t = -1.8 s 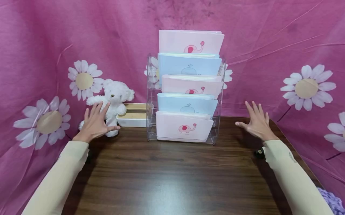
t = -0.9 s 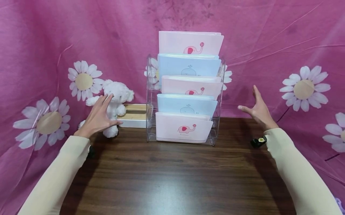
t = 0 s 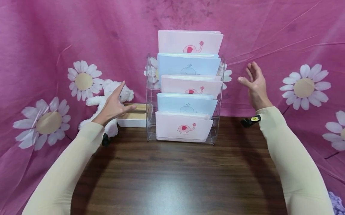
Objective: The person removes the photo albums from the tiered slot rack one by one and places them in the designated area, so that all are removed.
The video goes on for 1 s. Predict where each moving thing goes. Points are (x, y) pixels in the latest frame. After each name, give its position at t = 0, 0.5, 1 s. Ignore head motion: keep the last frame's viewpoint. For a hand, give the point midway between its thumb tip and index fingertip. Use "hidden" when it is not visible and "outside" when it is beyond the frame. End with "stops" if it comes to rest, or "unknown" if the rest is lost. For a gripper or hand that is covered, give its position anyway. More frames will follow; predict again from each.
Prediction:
left hand: (132, 93) (140, 88) (147, 89)
right hand: (251, 68) (244, 53) (231, 43)

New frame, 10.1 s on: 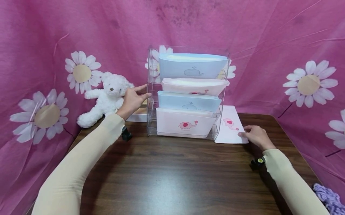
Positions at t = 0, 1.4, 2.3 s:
right hand: (247, 132) (252, 60) (219, 54)

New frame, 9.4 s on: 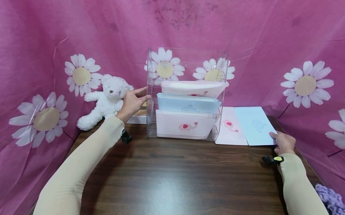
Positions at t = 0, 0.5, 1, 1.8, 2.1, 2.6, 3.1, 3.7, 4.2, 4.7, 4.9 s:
blue whale photo album: (256, 126) (256, 127) (250, 131) stops
pink elephant photo album: (194, 90) (194, 90) (194, 90) (194, 90) (193, 89) (191, 86) (191, 84) (191, 83) (195, 76) (202, 69) (206, 66)
right hand: (276, 131) (281, 131) (293, 103) (226, 80) (213, 84) (209, 79) (208, 77) (209, 74) (215, 67) (225, 57) (230, 54)

